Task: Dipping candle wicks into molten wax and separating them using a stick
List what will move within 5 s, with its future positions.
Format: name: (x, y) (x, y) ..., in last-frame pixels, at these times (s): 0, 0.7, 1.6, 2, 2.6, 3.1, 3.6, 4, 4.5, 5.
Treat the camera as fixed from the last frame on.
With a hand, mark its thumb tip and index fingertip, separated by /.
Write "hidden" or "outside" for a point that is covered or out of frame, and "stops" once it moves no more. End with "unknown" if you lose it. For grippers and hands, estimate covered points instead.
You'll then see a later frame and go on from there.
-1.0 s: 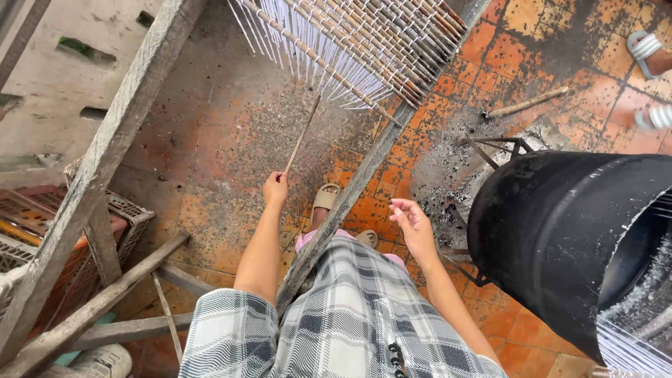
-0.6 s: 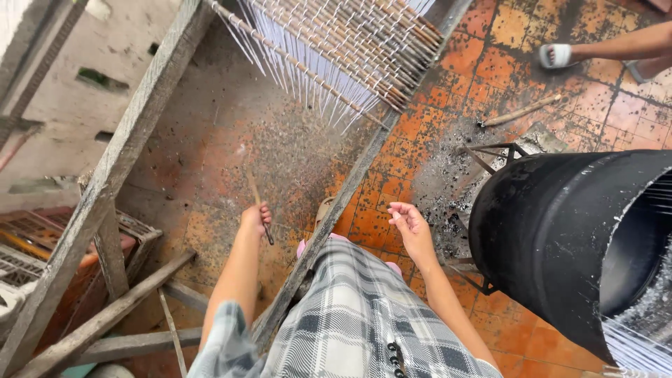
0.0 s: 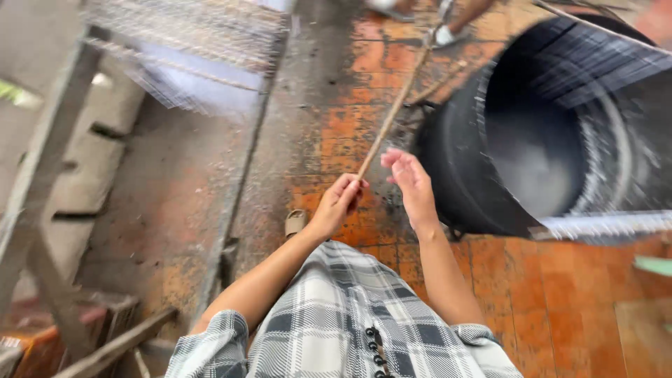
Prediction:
bare wooden stick: (397, 105) (589, 251) (453, 179) (461, 174) (426, 196) (435, 180) (433, 177) (426, 162) (453, 115) (563, 139)
left hand: (356, 183)/(367, 185) (561, 221)/(566, 221) (441, 188)/(442, 194) (454, 182)/(460, 175) (413, 203)/(423, 192) (433, 185)/(446, 176) (436, 182)/(448, 170) (419, 169)/(432, 158) (444, 121)/(454, 109) (552, 144)/(563, 135)
right hand: (396, 164)/(389, 151) (593, 250)/(584, 235) (460, 170)/(454, 155) (461, 164)/(459, 171) (432, 184)/(434, 191) (449, 160)/(448, 173) (454, 157)/(454, 167) (504, 153)/(524, 138) (524, 161)/(529, 152) (571, 161)/(577, 151)

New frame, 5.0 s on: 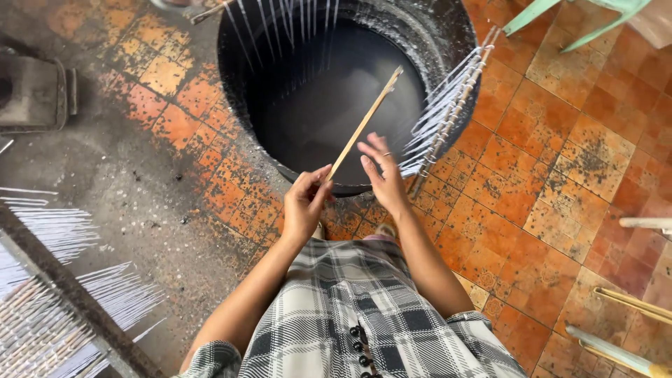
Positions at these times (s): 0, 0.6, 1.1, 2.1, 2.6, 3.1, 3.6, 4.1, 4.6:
bare wooden stick: (334, 170) (629, 115) (499, 113) (491, 113) (488, 109) (485, 104) (487, 108) (488, 109) (498, 104)
wooden rod with white wicks: (455, 108) (454, 119) (438, 124) (394, 99) (324, 88) (308, 77) (283, 52) (335, 67) (354, 110)
left hand: (331, 184)/(330, 167) (453, 160)/(448, 156) (458, 125)/(447, 120) (400, 107)/(395, 108) (321, 93)/(316, 92) (303, 82)/(298, 80) (287, 40)/(286, 39) (343, 64)/(337, 63) (357, 109)/(352, 109)
right hand: (363, 159)/(358, 144) (656, 105)/(626, 100) (473, 117)/(490, 116) (460, 113)/(480, 116) (459, 110)/(477, 114) (458, 105)/(478, 108) (462, 108)/(480, 112) (463, 108)/(480, 113) (475, 108)/(489, 114)

